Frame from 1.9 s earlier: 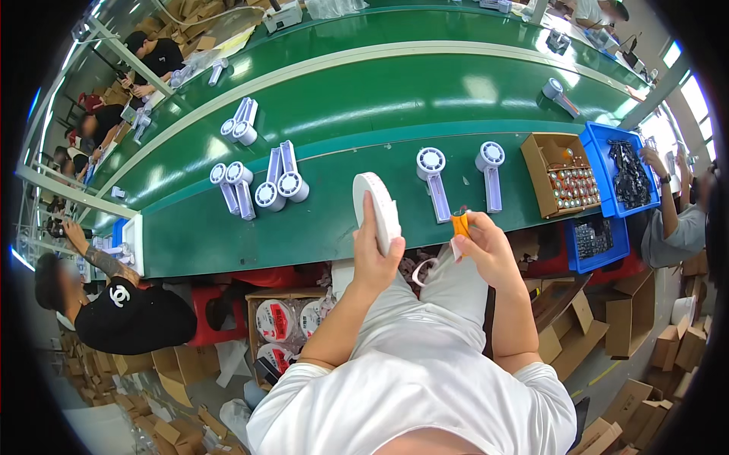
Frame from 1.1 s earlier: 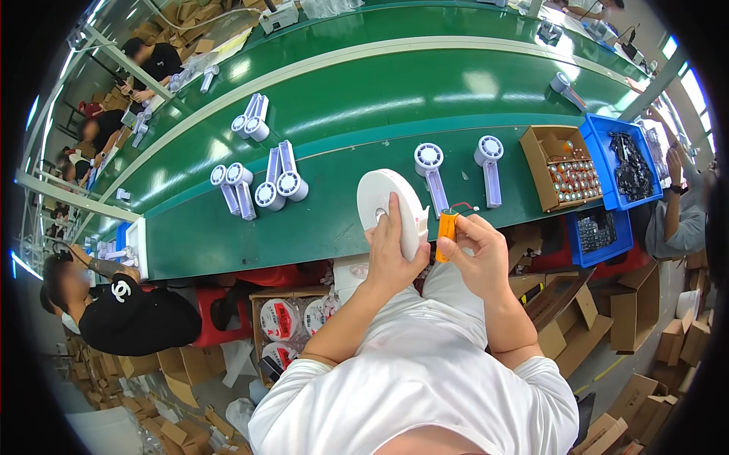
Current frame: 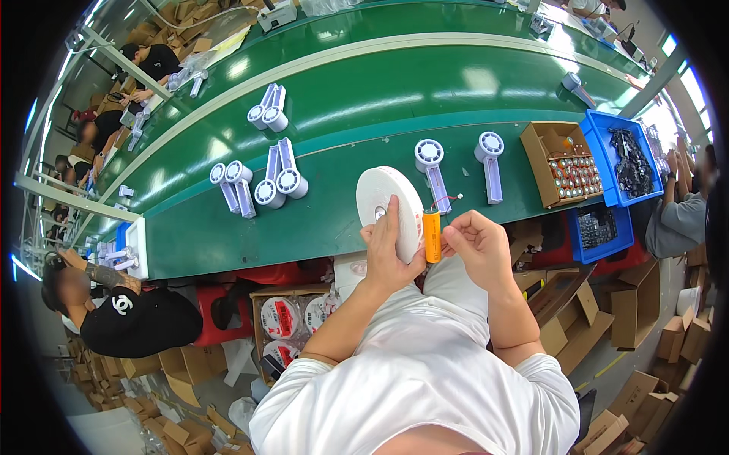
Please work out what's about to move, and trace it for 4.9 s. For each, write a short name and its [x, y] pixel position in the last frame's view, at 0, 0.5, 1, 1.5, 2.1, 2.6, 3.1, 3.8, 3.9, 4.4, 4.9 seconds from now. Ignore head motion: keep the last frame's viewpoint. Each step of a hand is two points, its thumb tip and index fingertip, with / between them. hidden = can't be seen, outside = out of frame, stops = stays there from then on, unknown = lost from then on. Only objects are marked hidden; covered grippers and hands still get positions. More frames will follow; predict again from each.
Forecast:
white foam tape roll: [388, 212] [385, 212] [408, 232] [386, 233] [341, 199] stops
orange battery with wires: [432, 237] [439, 245] [467, 201] [512, 188] [482, 221] [448, 219] [460, 222] [449, 185] [444, 187] [433, 180] [436, 188]
left hand: [422, 247]/[391, 197] [421, 249]/[388, 202] [447, 272]/[434, 215] [418, 273]/[398, 231] [352, 279]/[351, 268] [414, 212]/[422, 204] [435, 186]/[435, 178] [441, 158]/[447, 151] [441, 158]/[447, 150] [437, 160]/[445, 151] [433, 159]/[441, 150]
right hand: [444, 234]/[446, 231] [432, 250]/[435, 237] [465, 200]/[473, 193] [527, 183]/[520, 183] [491, 220]/[487, 212] [450, 232]/[447, 217] [462, 232]/[462, 219] [461, 195]/[466, 171] [455, 198]/[459, 176] [447, 195]/[445, 174] [449, 203]/[453, 193]

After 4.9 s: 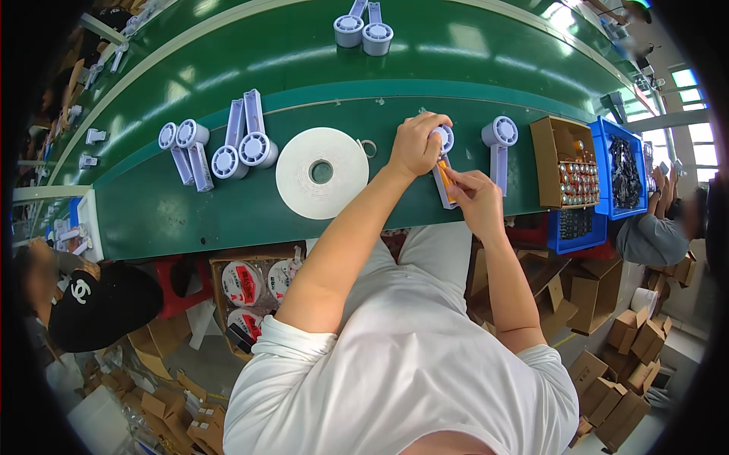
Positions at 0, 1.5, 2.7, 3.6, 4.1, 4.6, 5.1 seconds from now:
white foam tape roll: [322, 173] [322, 173] [325, 174] [326, 174] [297, 191] [326, 230] [347, 231]
orange battery with wires: [447, 181] [439, 174] [557, 81] stops
lavender handheld fan housing: [442, 162] [426, 158] [550, 69] stops
lavender handheld fan housing: [351, 25] [351, 25] [351, 25] [447, 80] [405, 146] stops
lavender handheld fan housing: [377, 32] [377, 32] [377, 32] [472, 75] [435, 138] stops
left hand: [437, 134]/[447, 125] [424, 141]/[436, 122] [350, 203]/[344, 181] [370, 205]/[347, 167] [345, 231]/[276, 177] [374, 269]/[310, 206] [375, 273]/[326, 212]
right hand: [446, 186]/[452, 176] [440, 171]/[440, 163] [487, 29]/[490, 11] [452, 108]/[489, 98] [401, 164]/[438, 126] [376, 270]/[382, 269] [377, 288]/[386, 282]

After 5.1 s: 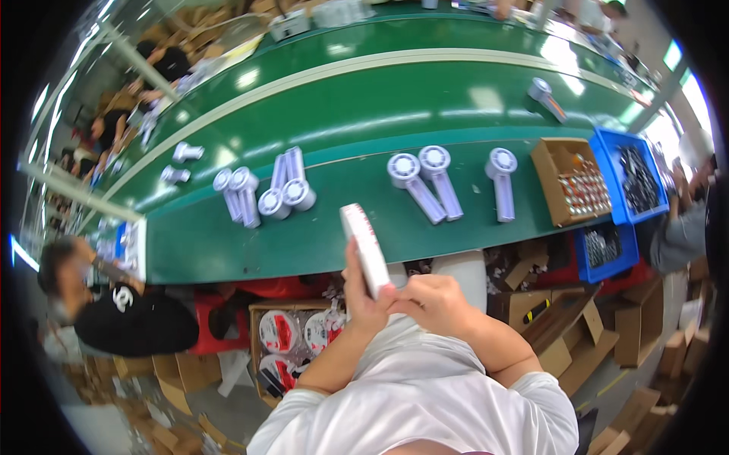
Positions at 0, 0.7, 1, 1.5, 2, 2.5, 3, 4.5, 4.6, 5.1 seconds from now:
white foam tape roll: [366, 250] [359, 204] [358, 204] [351, 209] [442, 241] [414, 240] [400, 224] [403, 250] [402, 253] [371, 295]
orange battery with wires: hidden [578, 161] [577, 159] [583, 134] [463, 233] [435, 243] [466, 231] [476, 224] [511, 200] [472, 198]
left hand: [390, 285]/[350, 240] [394, 235]/[352, 200] [394, 232]/[354, 197] [391, 235]/[348, 204] [419, 245]/[440, 223] [404, 251]/[412, 221] [418, 257]/[393, 211] [445, 291]/[423, 232] [444, 295]/[424, 236] [395, 322]/[387, 293]
right hand: [394, 303]/[401, 295] [538, 270]/[546, 270] [585, 153]/[588, 152] [589, 142]/[593, 129] [470, 244]/[473, 201] [434, 252]/[439, 218] [458, 240]/[465, 216] [482, 229]/[496, 210] [519, 202]/[522, 192] [477, 192]/[472, 185]

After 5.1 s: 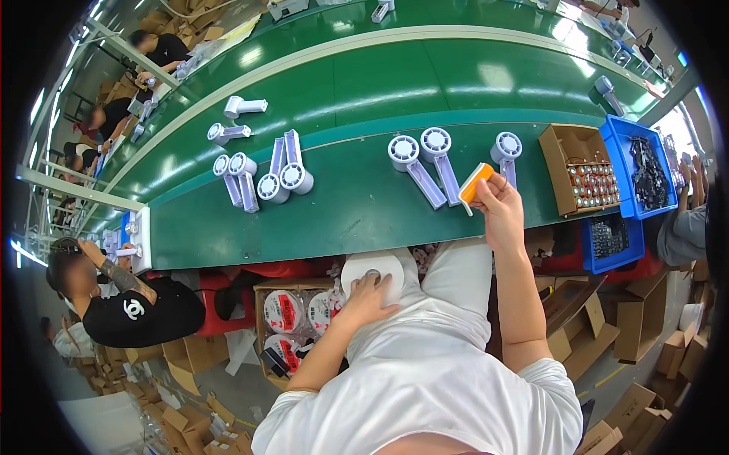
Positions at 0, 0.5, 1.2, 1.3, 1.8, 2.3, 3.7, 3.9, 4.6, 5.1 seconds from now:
lavender handheld fan housing: [415, 167] [415, 167] [416, 174] [414, 173] [404, 178] [409, 182] [433, 67] [435, 64] [476, 70] [476, 70]
orange battery with wires: [475, 184] [438, 218] [444, 226] [438, 231] [429, 194] [424, 198] [443, 74] [450, 74] [489, 77] [489, 77]
lavender handheld fan housing: [227, 133] [227, 133] [227, 133] [227, 133] [227, 133] [227, 133] [227, 133] [227, 133] [281, 98] [311, 161]
lavender handheld fan housing: [243, 107] [243, 107] [243, 107] [243, 107] [243, 107] [243, 107] [243, 107] [243, 107] [292, 83] [338, 154]
left hand: [396, 304]/[389, 275] [403, 194]/[414, 187] [426, 163]/[419, 154] [418, 154]/[415, 148] [407, 150]/[408, 146] [410, 156]/[412, 151] [390, 132]/[386, 123] [393, 138]/[391, 130] [404, 144]/[402, 136] [431, 181]/[424, 144]
right hand: [480, 178]/[476, 170] [439, 224]/[436, 204] [443, 233]/[441, 213] [438, 237]/[435, 215] [420, 197]/[422, 173] [417, 209]/[418, 193] [432, 82]/[445, 79] [416, 68]/[428, 56] [332, 105]/[342, 102] [328, 197]/[345, 193]

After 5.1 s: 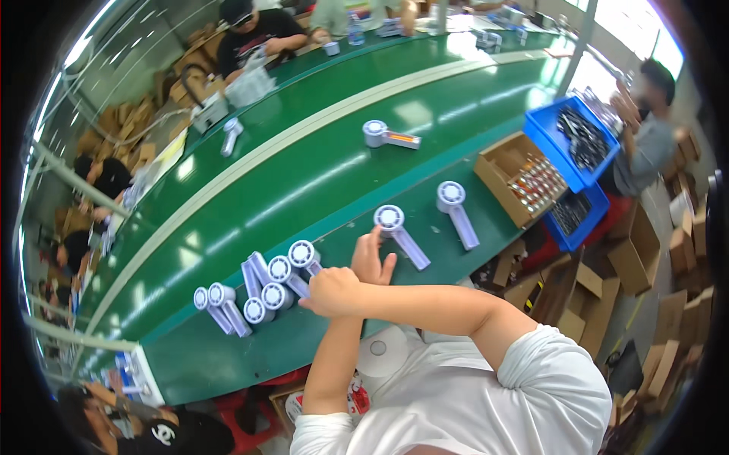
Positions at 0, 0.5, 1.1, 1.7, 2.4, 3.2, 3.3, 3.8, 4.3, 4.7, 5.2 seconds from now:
white foam tape roll: [380, 350] [380, 350] [380, 352] [404, 365] [449, 328] [429, 340] [418, 343] [416, 326] [383, 318] [382, 324] [378, 324]
orange battery with wires: hidden hidden [517, 181] [526, 164] [458, 325] [432, 334] [419, 338] [424, 314] [463, 294] [448, 328] [442, 339]
brown cardboard divider: [508, 163] [508, 163] [508, 163] [508, 163] [508, 163] [554, 132] [561, 161] hidden hidden hidden hidden
left hand: [398, 255]/[380, 224] [405, 364]/[402, 351] [410, 366]/[390, 345] [398, 378]/[391, 341] [422, 324]/[444, 301] [411, 352]/[407, 302] [400, 358]/[393, 306] [415, 335]/[392, 287] [433, 335]/[363, 309] [440, 353]/[364, 314] [414, 337]/[347, 308]
right hand: [313, 301]/[327, 292] [513, 192]/[517, 184] [518, 165]/[521, 165] [542, 135]/[535, 141] [441, 325]/[437, 319] [575, 129]/[571, 117] [570, 146]/[563, 130] [459, 315]/[451, 293] [446, 316]/[436, 289] [425, 336]/[423, 329] [424, 348]/[427, 341]

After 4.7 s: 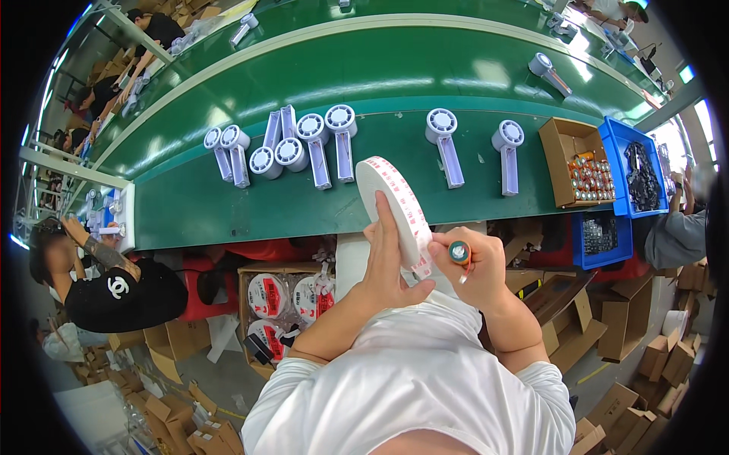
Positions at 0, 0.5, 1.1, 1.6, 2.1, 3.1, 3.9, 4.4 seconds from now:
white foam tape roll: [393, 214] [388, 214] [361, 201] [420, 228] [414, 227] [395, 212] [415, 242] [371, 267]
orange battery with wires: [459, 253] [447, 264] [445, 312] [470, 244] [450, 272] [455, 247] [534, 192] [468, 201]
left hand: [437, 280]/[378, 196] [419, 247]/[361, 186] [363, 221]/[368, 196] [394, 238]/[429, 208] [375, 241]/[415, 213] [432, 251]/[396, 187] [443, 288]/[432, 224] [389, 298]/[388, 269]
right hand: [432, 251]/[434, 241] [423, 265]/[431, 258] [432, 283]/[442, 283] [461, 256]/[463, 233] [450, 284]/[442, 262] [450, 250]/[457, 225] [544, 196]/[540, 185] [471, 203]/[473, 185]

